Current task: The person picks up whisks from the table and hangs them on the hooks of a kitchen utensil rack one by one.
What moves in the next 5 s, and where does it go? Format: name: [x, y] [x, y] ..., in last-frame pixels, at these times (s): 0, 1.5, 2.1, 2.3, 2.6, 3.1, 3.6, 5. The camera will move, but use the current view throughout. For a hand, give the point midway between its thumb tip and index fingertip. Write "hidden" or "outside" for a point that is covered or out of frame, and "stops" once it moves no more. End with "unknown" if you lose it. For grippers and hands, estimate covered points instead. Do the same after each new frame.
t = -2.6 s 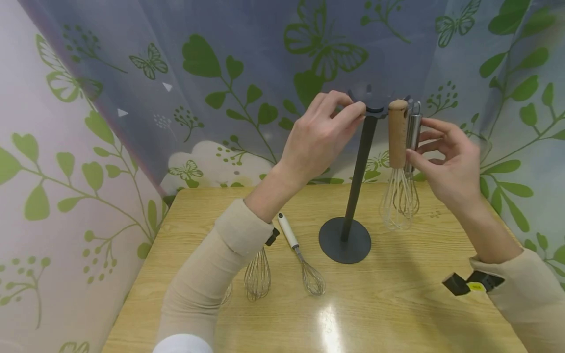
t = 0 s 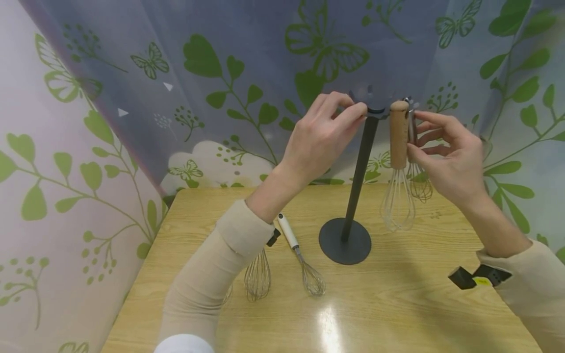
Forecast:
small steel-handled whisk: [414, 146] [409, 152] [408, 153] [397, 154] [381, 155] stops
right hand: [406, 133] [398, 140] [398, 141] [399, 140] [403, 136] [410, 131] [413, 128] [401, 112]

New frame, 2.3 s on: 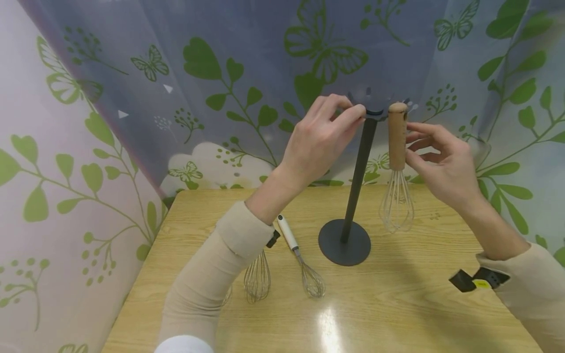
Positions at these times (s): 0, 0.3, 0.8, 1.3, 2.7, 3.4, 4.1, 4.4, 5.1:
small steel-handled whisk: [396, 155] [381, 157] stops
left hand: [359, 119] [359, 119] [359, 119] [359, 119] [359, 119] [359, 118] [360, 120] [360, 120] [339, 121]
right hand: [398, 141] [402, 138] [409, 133] [411, 129] [400, 114] stops

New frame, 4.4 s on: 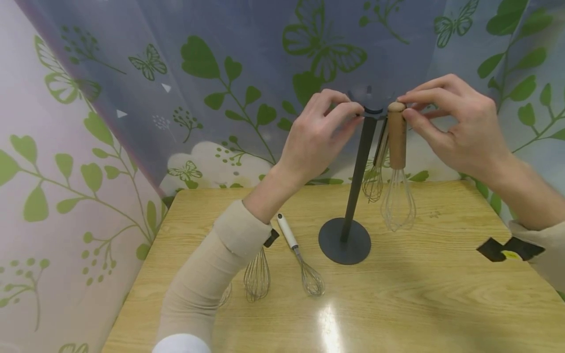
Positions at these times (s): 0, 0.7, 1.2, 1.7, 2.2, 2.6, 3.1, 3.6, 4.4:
left hand: [359, 119] [338, 120] [311, 136] [303, 150] [294, 162] [290, 172] [286, 185] [283, 197] [282, 212]

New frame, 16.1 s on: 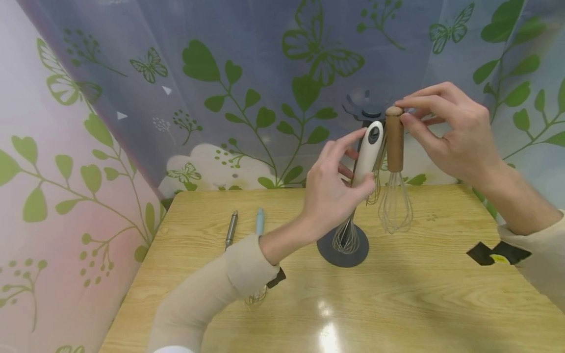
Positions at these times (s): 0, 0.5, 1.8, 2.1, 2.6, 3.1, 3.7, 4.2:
white-handled whisk: [359, 188] [363, 185] [361, 182] [361, 183] [364, 182] [367, 181] stops

